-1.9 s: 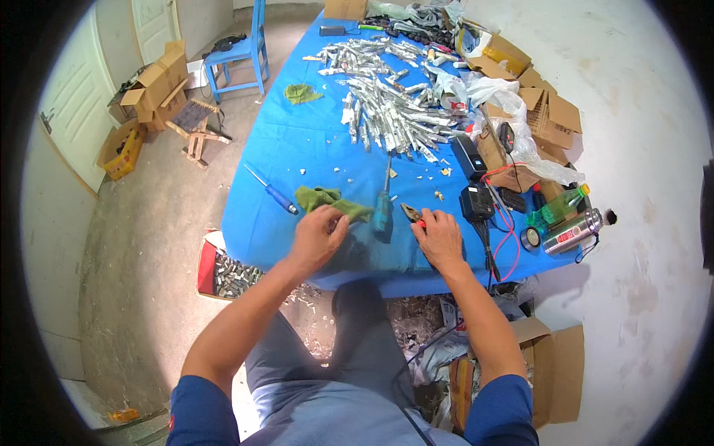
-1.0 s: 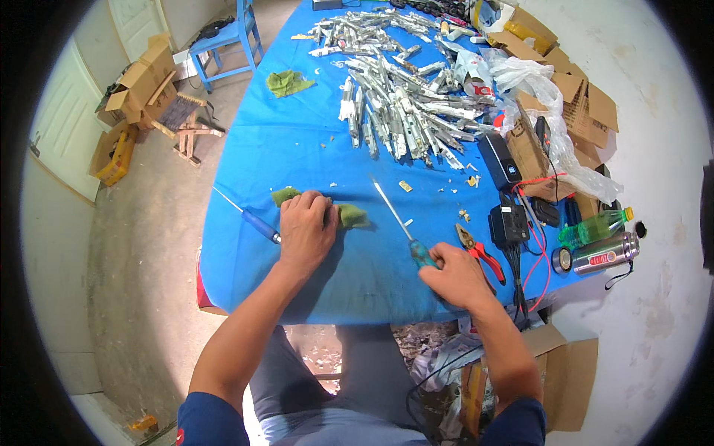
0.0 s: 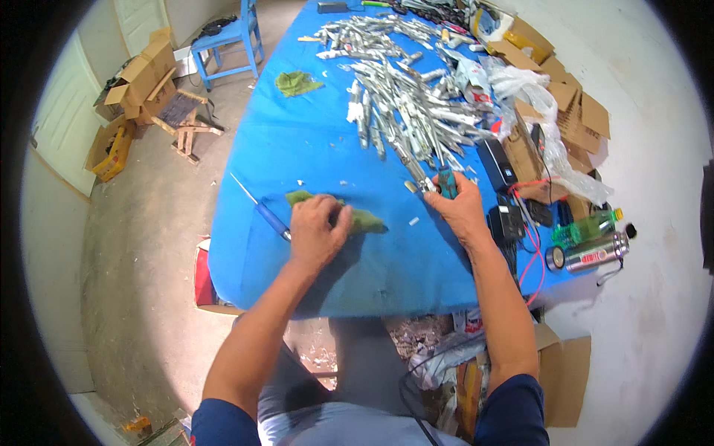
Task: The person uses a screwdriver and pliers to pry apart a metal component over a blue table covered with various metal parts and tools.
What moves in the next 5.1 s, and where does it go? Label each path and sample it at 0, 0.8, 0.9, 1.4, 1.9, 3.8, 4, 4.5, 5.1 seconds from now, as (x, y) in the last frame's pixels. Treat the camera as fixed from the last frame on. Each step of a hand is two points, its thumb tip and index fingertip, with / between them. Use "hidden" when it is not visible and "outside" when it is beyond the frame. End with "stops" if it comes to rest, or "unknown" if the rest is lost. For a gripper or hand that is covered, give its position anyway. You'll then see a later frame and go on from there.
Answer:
teal-handled screwdriver: (443, 169) (398, 283) (396, 275) (435, 234) (430, 242) stops
long silver metal component: (415, 171) (377, 296) (373, 294) (373, 287) (371, 321) (382, 382) (383, 385) (384, 385) (392, 381)
left hand: (347, 210)/(338, 210) (371, 303)/(355, 302) (368, 302)/(353, 303) (356, 306)/(348, 305) (350, 334)/(345, 331) (379, 397)/(367, 410) (383, 398)/(372, 409) (384, 396)/(372, 401) (386, 385)/(376, 390)
right hand: (426, 196)/(434, 186) (413, 301)/(409, 282) (410, 296)/(407, 276) (434, 252)/(445, 237) (397, 321)/(397, 292) (395, 382)/(394, 365) (398, 383)/(394, 366) (398, 389)/(393, 374) (396, 389)/(391, 377)

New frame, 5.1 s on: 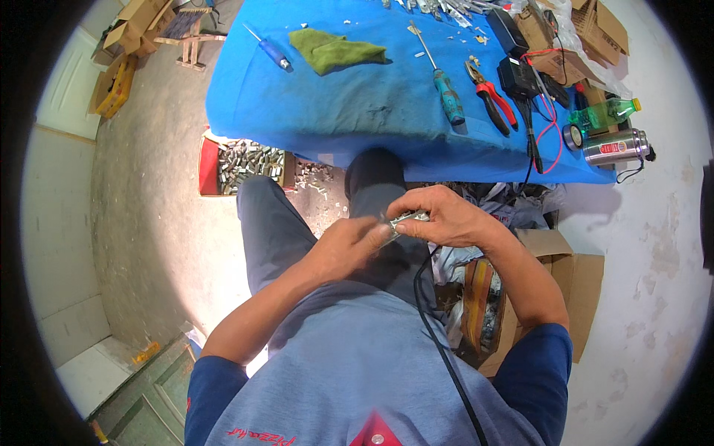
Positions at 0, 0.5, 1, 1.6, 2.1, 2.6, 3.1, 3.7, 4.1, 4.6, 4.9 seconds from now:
long silver metal component: (395, 226) (374, 239) (389, 247) (371, 258) (428, 266) (441, 272) (423, 276) (425, 288) (436, 281) (432, 276) (421, 271)
left hand: (388, 229)/(377, 245) (348, 192)/(358, 221) (352, 183)/(365, 221) (392, 223)/(391, 244) (424, 279)/(406, 287) (435, 284)/(417, 293) (431, 288)/(414, 298) (439, 301)/(419, 306) (449, 291)/(435, 299) (435, 279)/(427, 294) (428, 274)/(422, 288)
right hand: (400, 230)/(394, 219) (411, 224)/(401, 217) (422, 219)/(413, 220) (393, 215)/(388, 224) (497, 245)/(486, 244) (541, 294)/(554, 285) (441, 272)/(442, 252) (437, 281)/(433, 269) (482, 261)/(470, 250) (491, 281)/(492, 273) (431, 273)/(428, 267)

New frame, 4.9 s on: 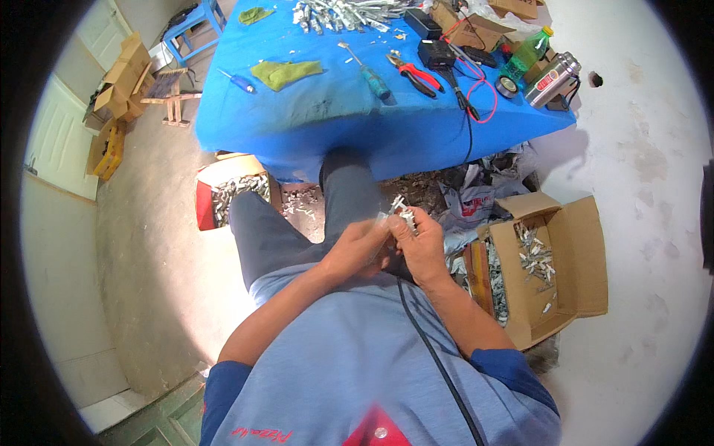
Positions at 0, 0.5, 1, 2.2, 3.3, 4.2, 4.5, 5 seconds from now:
teal-handled screwdriver: (364, 69) (364, 69) (364, 69) (364, 69) (364, 69) (366, 70) (374, 76) (383, 112)
long silver metal component: (383, 221) (344, 224) (344, 227) (338, 220) (344, 195) (323, 98) (322, 93) (322, 92)
thin metal strip with white clips: (404, 212) (400, 224) (395, 240) hidden hidden hidden hidden hidden
left hand: (386, 217)/(391, 240) (338, 195)/(351, 218) (338, 194)/(350, 214) (321, 198)/(348, 232) (326, 202)/(349, 229) (312, 109)/(305, 121) (311, 105)/(300, 104) (312, 106)/(302, 104)
right hand: (391, 219)/(391, 219) (405, 215)/(398, 216) (400, 228)/(395, 234) (580, 244)/(574, 250) (357, 155)/(359, 155) (368, 96)/(380, 82) (384, 96)/(390, 90) (407, 136)/(407, 117)

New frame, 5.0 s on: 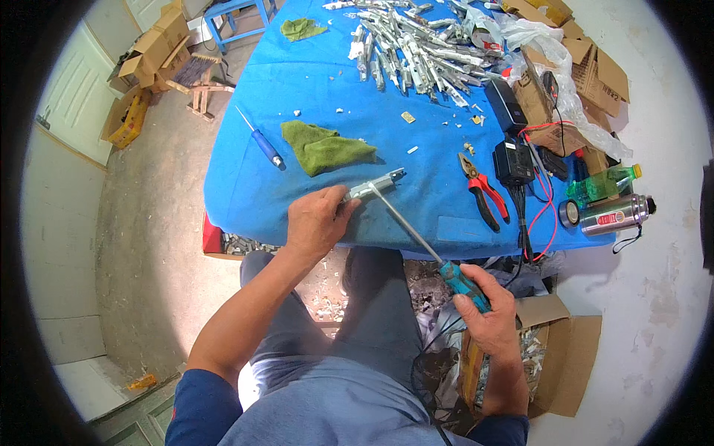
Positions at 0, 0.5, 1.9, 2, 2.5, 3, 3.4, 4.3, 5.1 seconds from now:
teal-handled screwdriver: (441, 262) (442, 261) (430, 265) (429, 267) (416, 259) (431, 253) stops
right hand: (457, 297)/(464, 268) (461, 291)/(463, 268) (444, 290)/(445, 262) (440, 289)/(437, 265) (420, 281)/(424, 256) (440, 268)/(436, 247) (445, 274)/(440, 250) (434, 274)/(434, 246) (438, 271)/(435, 246)

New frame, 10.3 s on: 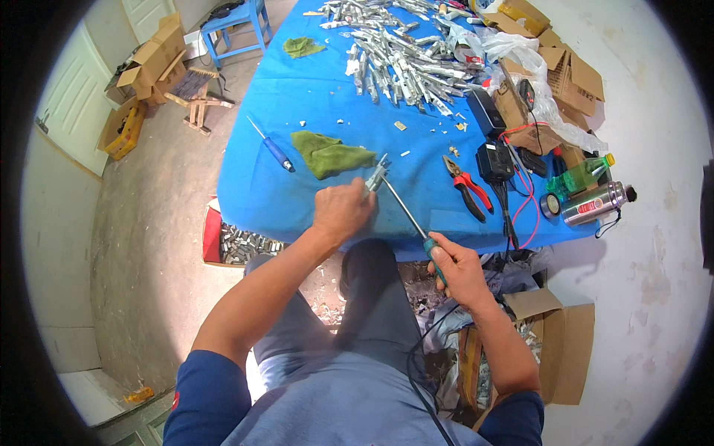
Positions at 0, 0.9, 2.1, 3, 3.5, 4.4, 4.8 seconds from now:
teal-handled screwdriver: (426, 237) (385, 166) (356, 178) (351, 12) (445, 255) (416, 258) (428, 247)
long silver metal component: (375, 177) (375, 185) (355, 197) (373, 196) (371, 195) stops
left hand: (373, 194)/(356, 194) (377, 205)/(357, 206) (341, 198)/(332, 187) (345, 198)/(338, 194) (345, 203)/(339, 197) (344, 209)/(340, 206) (344, 210)/(340, 206)
right hand: (433, 251)/(429, 236) (372, 189)/(397, 179) (375, 196)/(372, 170) (339, 37)/(349, 37) (458, 282)/(456, 255) (430, 276)/(425, 258) (440, 266)/(437, 241)

